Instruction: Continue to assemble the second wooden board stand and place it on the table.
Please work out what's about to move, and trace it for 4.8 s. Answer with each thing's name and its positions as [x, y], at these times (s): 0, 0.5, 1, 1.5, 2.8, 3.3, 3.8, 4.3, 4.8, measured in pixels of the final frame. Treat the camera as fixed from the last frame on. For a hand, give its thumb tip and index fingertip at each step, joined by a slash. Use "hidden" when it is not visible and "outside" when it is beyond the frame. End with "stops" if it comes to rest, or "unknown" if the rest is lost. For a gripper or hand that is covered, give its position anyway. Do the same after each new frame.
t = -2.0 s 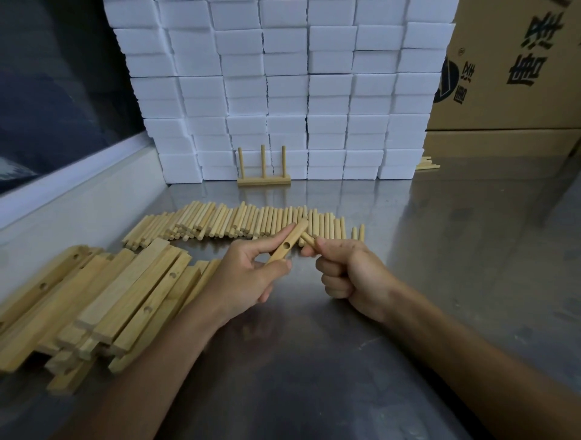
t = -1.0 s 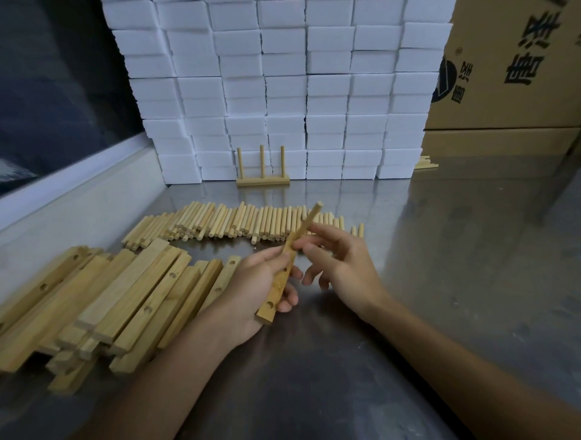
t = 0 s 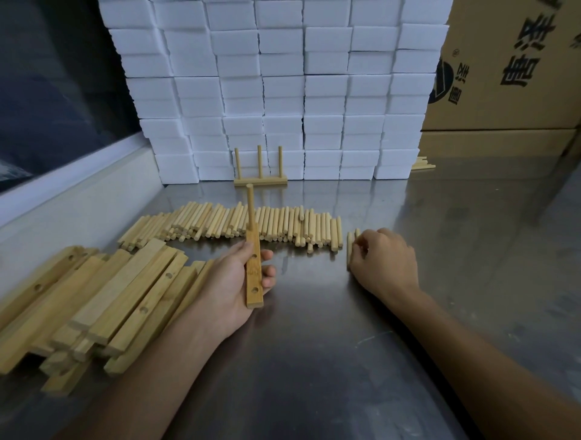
wooden bar with holes: [254, 268] [260, 263] [264, 260] [265, 260] [277, 264] [278, 268] stops
wooden dowel: [251, 206] [262, 204] [267, 203] [268, 204] [292, 206] [299, 204] [298, 204] [296, 208] [297, 203]
wooden dowel: [358, 235] [362, 226] [358, 233] [354, 231] [296, 233] [289, 229] [288, 232] [284, 228] [288, 231]
left hand: [254, 242]/[267, 237] [272, 254]/[280, 239] [271, 253]/[279, 245] [274, 255]/[283, 247] [286, 259]/[299, 256] [287, 260]/[301, 258] [286, 262]/[295, 262] [285, 264]/[299, 262] [285, 263]/[300, 260]
right hand: [361, 242]/[363, 253] [368, 243]/[367, 228] [344, 221]/[363, 250] [347, 226]/[347, 236] [289, 239]/[286, 241] [275, 234]/[295, 246] [283, 237]/[286, 246] [275, 237]/[286, 248] [279, 235]/[292, 252]

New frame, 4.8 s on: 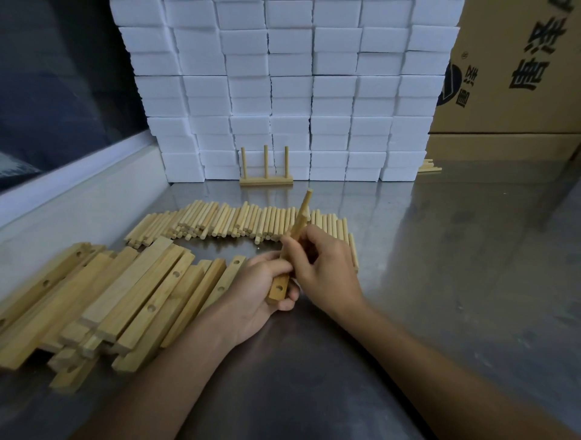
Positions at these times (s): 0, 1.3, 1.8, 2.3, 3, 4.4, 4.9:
wooden bar with holes: [284, 270] [270, 273] [270, 273] [271, 273] [268, 271] [262, 270] [262, 272]
wooden dowel: [305, 204] [269, 206] [270, 205] [269, 206] [259, 207] [251, 208] [255, 209]
wooden dowel: [297, 232] [272, 236] [273, 237] [272, 237] [267, 237] stops
wooden dowel: [353, 251] [355, 243] [352, 224] [352, 238] [312, 238] [289, 261] [276, 260]
left hand: [293, 263]/[307, 261] [268, 244]/[291, 253] [268, 244]/[291, 253] [267, 244]/[291, 253] [264, 245]/[285, 250] [255, 243]/[280, 247] [252, 244]/[282, 252]
right hand: [287, 236]/[299, 253] [354, 247]/[361, 243] [355, 226]/[355, 234] [336, 229]/[351, 247] [316, 242]/[322, 241] [281, 263]/[275, 265] [262, 273]/[276, 278]

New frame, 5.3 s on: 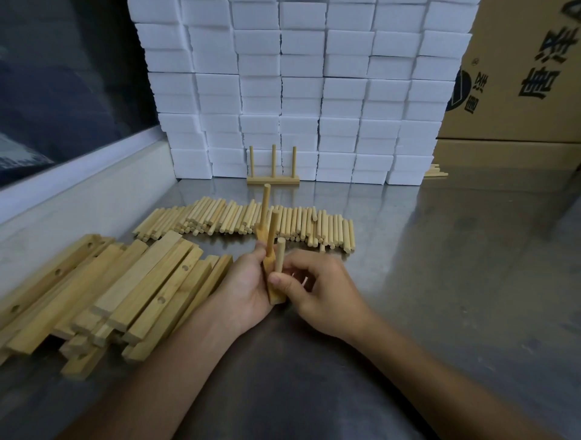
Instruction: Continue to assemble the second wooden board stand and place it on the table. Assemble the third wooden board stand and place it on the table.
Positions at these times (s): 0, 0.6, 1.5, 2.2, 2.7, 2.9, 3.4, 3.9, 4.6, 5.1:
wooden bar with holes: [270, 269] [267, 259] [268, 220] [272, 186] [271, 183] [272, 183] [278, 183] stops
wooden dowel: [265, 207] [254, 203] [249, 179] [251, 166] [252, 164] [253, 163] [257, 164] stops
wooden dowel: [271, 235] [269, 229] [282, 192] [274, 167] [274, 165] stops
wooden dowel: [280, 259] [290, 252] [316, 207] [297, 167] stops
wooden bar with holes: hidden hidden hidden hidden hidden hidden hidden hidden [250, 270] [269, 268]
left hand: [262, 240]/[289, 251] [256, 236]/[280, 243] [230, 243]/[237, 240] [217, 289]/[218, 272] unknown
right hand: [270, 273]/[271, 276] [274, 270]/[277, 264] [306, 231]/[308, 240] [298, 186]/[300, 186] [298, 182]/[300, 183] [304, 179]/[307, 181] [347, 217]/[349, 219] [345, 234]/[346, 238] stops

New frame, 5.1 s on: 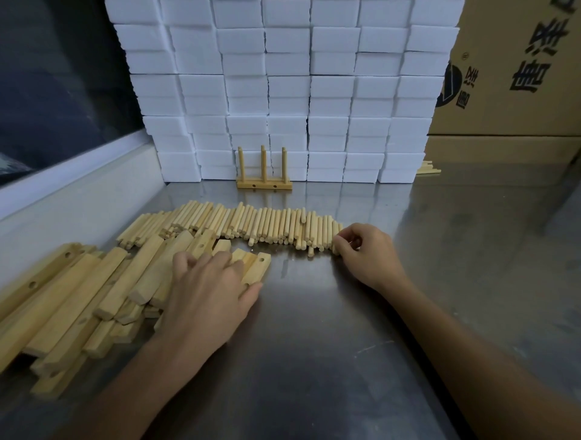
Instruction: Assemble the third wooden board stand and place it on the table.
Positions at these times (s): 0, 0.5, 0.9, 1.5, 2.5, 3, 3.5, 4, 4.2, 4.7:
wooden bar with holes: [254, 274] [257, 291] [250, 281] [238, 241] [260, 263] [254, 258] [256, 255] [261, 256] [267, 258] [272, 262]
wooden dowel: hidden hidden hidden hidden [341, 236] [348, 237] [348, 233] [351, 227] [346, 232] [313, 228]
left hand: [258, 281]/[239, 277] [271, 288]/[246, 282] [268, 280]/[240, 267] [263, 216]/[269, 240] [264, 236]/[276, 231] [258, 231]/[267, 228] [264, 230]/[269, 226] [275, 234]/[278, 226] [283, 239]/[288, 228] [293, 247]/[294, 226]
right hand: [337, 235]/[337, 241] [338, 235]/[336, 240] [338, 236]/[336, 240] [337, 235]/[336, 240] [342, 236]/[337, 234] [351, 241]/[352, 245] [357, 241]/[352, 233] [333, 220]/[346, 228] [325, 227]/[339, 230] [314, 231]/[313, 222]

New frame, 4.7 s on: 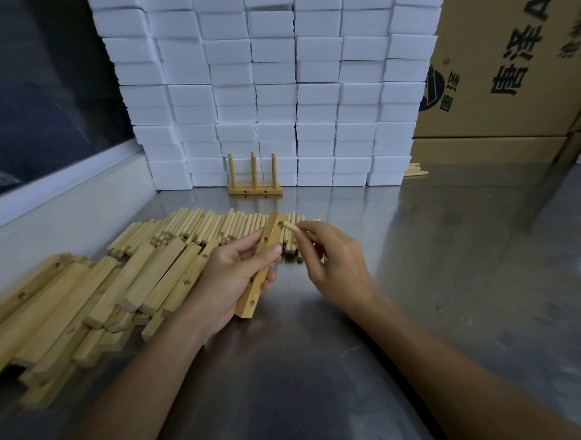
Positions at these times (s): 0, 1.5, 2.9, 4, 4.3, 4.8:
wooden bar with holes: [260, 266] [274, 265] [265, 279] [265, 272] stops
wooden dowel: [300, 231] [313, 245] [280, 215] [272, 212] stops
wooden dowel: hidden hidden [332, 238] [338, 236] [335, 235] [335, 226]
left hand: [280, 251]/[281, 230] [285, 255]/[275, 227] [269, 248]/[285, 251] [271, 256]/[283, 254] [275, 265]/[284, 252] [281, 265]/[290, 254]
right hand: [301, 235]/[300, 226] [307, 243]/[306, 240] [337, 239]/[337, 236] [324, 224]/[331, 243] [328, 229]/[326, 238] [327, 222]/[321, 227]

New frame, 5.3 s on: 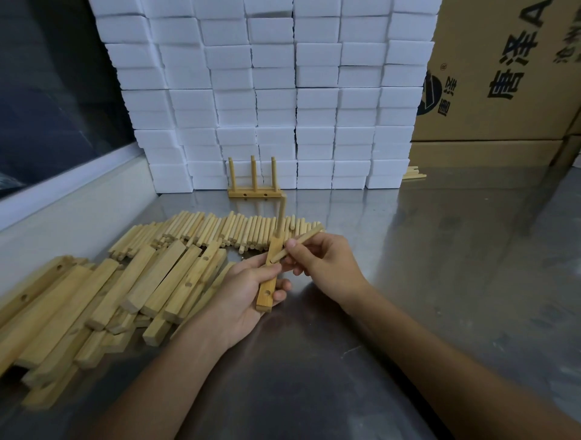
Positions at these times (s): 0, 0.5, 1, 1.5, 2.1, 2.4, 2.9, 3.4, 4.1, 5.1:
wooden dowel: [281, 216] [289, 213] [287, 211] [281, 209] [281, 209] [281, 209] [280, 208] [271, 208] [266, 208] [263, 208]
wooden dowel: [296, 244] [281, 242] [280, 239] [278, 240] [276, 240] [277, 240] [276, 241] [270, 240] [267, 241] [263, 239]
wooden dowel: [325, 249] [325, 249] [325, 249] [325, 249] [329, 246] [347, 224] [343, 238] [337, 224] [319, 242] [276, 261]
left hand: [283, 267]/[297, 252] [284, 268]/[296, 260] [282, 272]/[297, 260] [281, 270]/[288, 257] [282, 269]/[289, 256] [281, 268]/[289, 254] [276, 266]/[288, 252] [265, 253]/[281, 256] [266, 254]/[281, 249] [261, 258]/[292, 256]
right hand: [291, 242]/[285, 249] [267, 247]/[289, 258] [266, 253]/[275, 255] [333, 248]/[333, 255] [335, 250]/[340, 248] [348, 240]/[342, 231] [323, 220]/[349, 253] [338, 229]/[332, 228] [311, 238]/[317, 241] [268, 263]/[271, 271]

